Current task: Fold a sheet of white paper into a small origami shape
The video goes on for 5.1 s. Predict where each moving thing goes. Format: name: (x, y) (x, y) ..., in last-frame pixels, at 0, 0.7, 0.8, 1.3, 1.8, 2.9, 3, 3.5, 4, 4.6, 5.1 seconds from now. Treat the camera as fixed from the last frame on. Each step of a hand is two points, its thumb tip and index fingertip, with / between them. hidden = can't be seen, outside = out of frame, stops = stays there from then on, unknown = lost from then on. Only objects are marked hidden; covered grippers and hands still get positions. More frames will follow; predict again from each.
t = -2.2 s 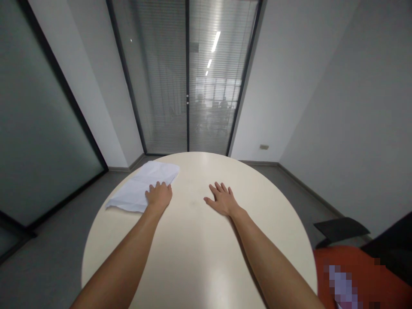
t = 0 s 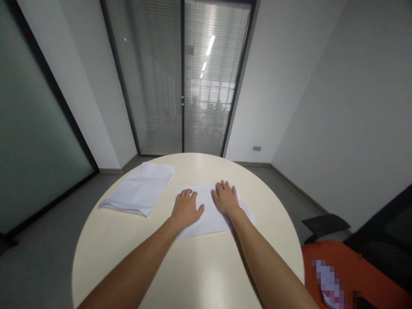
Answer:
creased white paper sheet: (209, 209) (205, 205) (204, 203) (204, 200) (210, 206) (203, 201) (203, 199) (203, 197) (201, 195) (202, 187) (199, 169)
left hand: (202, 205)/(198, 195) (197, 200)/(192, 188) (192, 197)/(188, 187) (196, 200)/(189, 188) (201, 207)/(198, 192) (191, 197)/(190, 187) (190, 196)/(188, 186) (202, 205)/(199, 193) (200, 203)/(203, 194) (195, 193)/(196, 183) (180, 179)/(170, 170)
right hand: (213, 190)/(217, 184) (208, 192)/(213, 182) (196, 197)/(199, 188) (205, 197)/(209, 188) (198, 196)/(199, 188) (214, 193)/(221, 185) (214, 193)/(222, 185) (215, 194)/(226, 187) (208, 198)/(212, 185) (202, 201)/(201, 201) (221, 177)/(216, 180)

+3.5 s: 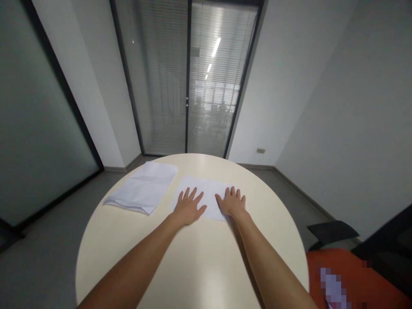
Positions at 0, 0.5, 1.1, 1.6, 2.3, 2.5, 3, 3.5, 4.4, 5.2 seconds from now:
creased white paper sheet: (206, 197) (204, 196) (205, 187) (202, 169) (207, 191) (210, 200) (211, 221) (211, 223) (212, 223) (205, 200)
left hand: (205, 206)/(202, 193) (202, 204)/(206, 195) (198, 194)/(199, 183) (183, 178)/(173, 170) (188, 184)/(181, 175) (199, 198)/(194, 179) (211, 217)/(210, 205) (211, 219)/(210, 201) (212, 216)/(210, 199) (202, 205)/(201, 194)
right hand: (217, 195)/(229, 188) (211, 199)/(215, 186) (205, 201)/(204, 202) (225, 178)/(220, 180) (227, 185)/(224, 188) (226, 194)/(224, 195) (209, 198)/(207, 191) (216, 193)/(218, 185) (216, 195)/(221, 187) (206, 198)/(207, 189)

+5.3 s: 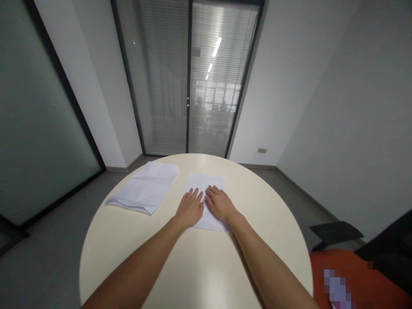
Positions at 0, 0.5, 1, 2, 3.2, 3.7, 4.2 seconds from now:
creased white paper sheet: (207, 199) (203, 197) (201, 195) (205, 193) (203, 194) (203, 191) (201, 191)
left hand: (202, 203)/(202, 193) (201, 203)/(201, 193) (197, 198)/(198, 190) (203, 204)/(201, 192) (202, 227)/(205, 201) (200, 215)/(202, 202) (199, 222)/(199, 203)
right hand: (206, 197)/(205, 190) (206, 198)/(209, 189) (203, 199)/(204, 190) (207, 200)/(210, 189) (213, 205)/(213, 194) (213, 213)/(212, 201) (222, 206)/(218, 201)

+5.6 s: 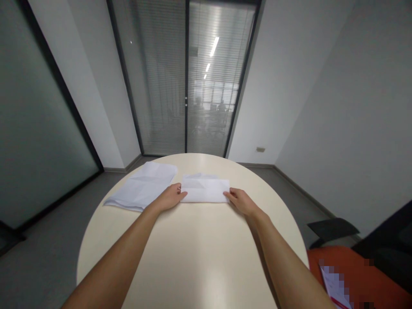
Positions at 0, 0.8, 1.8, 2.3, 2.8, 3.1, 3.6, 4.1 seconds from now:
creased white paper sheet: (205, 190) (204, 187) (205, 187) (205, 188) (204, 193) (205, 197) (208, 204) (207, 205)
left hand: (187, 192)/(180, 195) (186, 190)/(180, 193) (185, 197)/(180, 197) (184, 195)/(182, 194) (182, 198)/(182, 190) (197, 204)/(196, 190) (207, 213)/(202, 195) (205, 211)/(203, 195)
right hand: (224, 192)/(228, 200) (223, 194)/(224, 198) (224, 192)/(229, 197) (224, 197)/(224, 185) (224, 202)/(225, 183) (223, 205)/(222, 187) (206, 204)/(201, 194) (209, 203)/(206, 192)

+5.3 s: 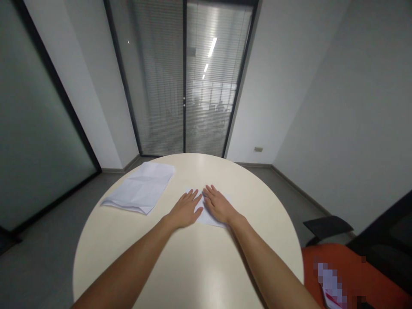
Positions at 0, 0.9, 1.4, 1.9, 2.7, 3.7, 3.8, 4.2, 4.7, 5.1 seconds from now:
creased white paper sheet: (207, 208) (205, 207) (203, 206) (200, 200) (201, 197) (200, 197) (200, 196) (199, 195) (201, 201) (200, 201)
left hand: (202, 208)/(201, 195) (193, 198)/(195, 188) (196, 199)/(192, 189) (194, 198)/(193, 185) (198, 206)/(191, 190) (186, 206)/(180, 188) (184, 206)/(179, 188) (181, 206)/(183, 186) (192, 204)/(196, 194) (194, 201)/(193, 190)
right hand: (206, 200)/(204, 190) (201, 207)/(198, 194) (208, 202)/(209, 190) (205, 206)/(206, 192) (206, 209)/(209, 192) (218, 213)/(217, 195) (220, 213)/(218, 195) (209, 209)/(205, 196) (202, 213)/(197, 199) (202, 201)/(209, 188)

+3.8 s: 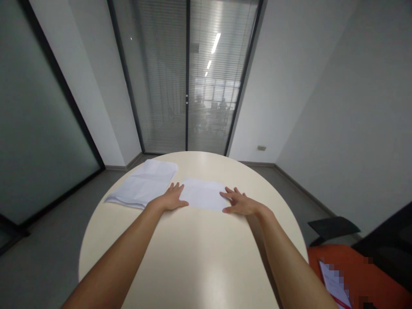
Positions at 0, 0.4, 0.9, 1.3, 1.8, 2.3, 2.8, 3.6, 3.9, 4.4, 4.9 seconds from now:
creased white paper sheet: (203, 194) (202, 193) (204, 199) (203, 199) (205, 201) (206, 200) (205, 201) (203, 201) (207, 200) (207, 200) (209, 207)
left hand: (187, 204)/(182, 186) (184, 204)/(186, 184) (195, 202)/(199, 192) (197, 199)/(196, 188) (199, 201)/(199, 190) (204, 202)/(204, 190) (195, 199)/(193, 188) (193, 198)/(191, 187) (198, 200)/(198, 187) (203, 203)/(200, 191) (203, 207)/(204, 194)
right hand: (223, 212)/(221, 193) (212, 207)/(208, 195) (205, 211)/(200, 197) (205, 199)/(212, 186) (204, 199)/(205, 188) (207, 197)/(211, 186) (214, 198)/(220, 187) (210, 216)/(215, 191) (213, 217)/(217, 191) (210, 201)/(213, 189) (207, 200)/(204, 191)

